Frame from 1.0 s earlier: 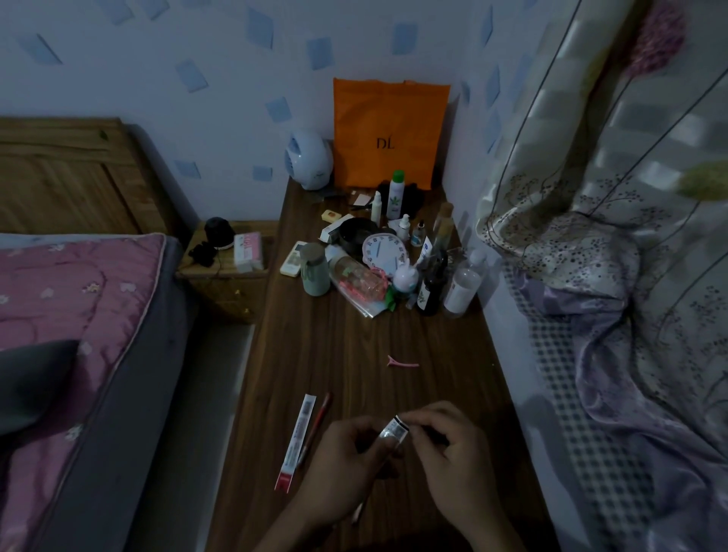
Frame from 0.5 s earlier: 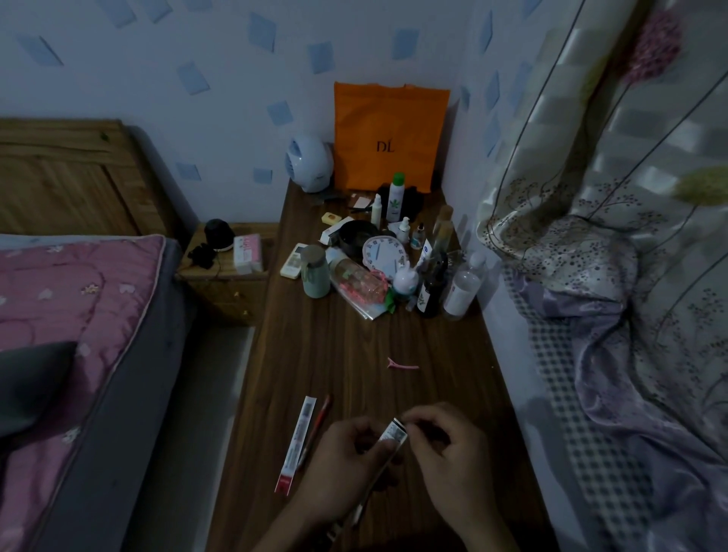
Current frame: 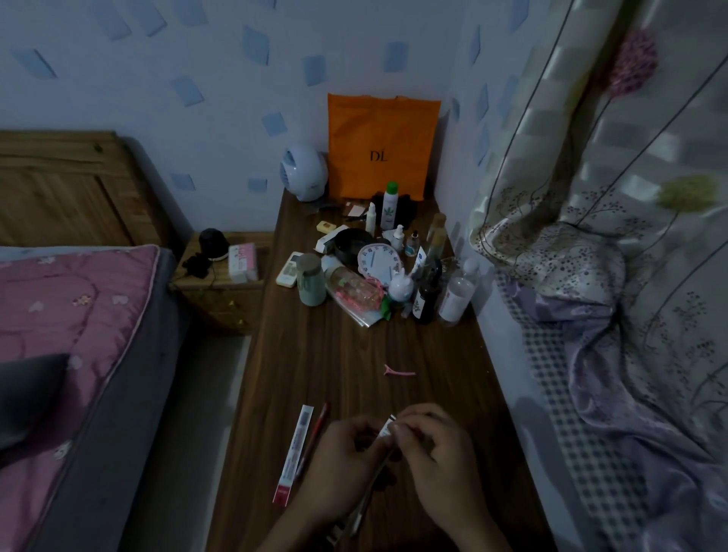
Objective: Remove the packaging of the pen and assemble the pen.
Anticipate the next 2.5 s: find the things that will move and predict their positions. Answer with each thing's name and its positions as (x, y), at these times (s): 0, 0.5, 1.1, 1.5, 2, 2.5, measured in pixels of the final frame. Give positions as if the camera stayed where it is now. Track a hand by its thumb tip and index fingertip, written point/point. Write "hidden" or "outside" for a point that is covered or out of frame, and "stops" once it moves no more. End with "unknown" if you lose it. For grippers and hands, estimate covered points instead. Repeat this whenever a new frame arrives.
long silver and black pen package: (371, 475) (368, 477) (365, 480) (361, 487) (341, 507) (337, 492)
left hand: (398, 429)/(406, 434) (383, 428)/(397, 442) (381, 433)/(398, 442) (378, 439)/(391, 449) (362, 451)/(369, 459) (343, 446)/(350, 455)
right hand: (394, 423)/(385, 426) (384, 431)/(387, 415) (386, 434)/(381, 424) (378, 447)/(375, 432) (364, 448)/(364, 440) (351, 442)/(347, 444)

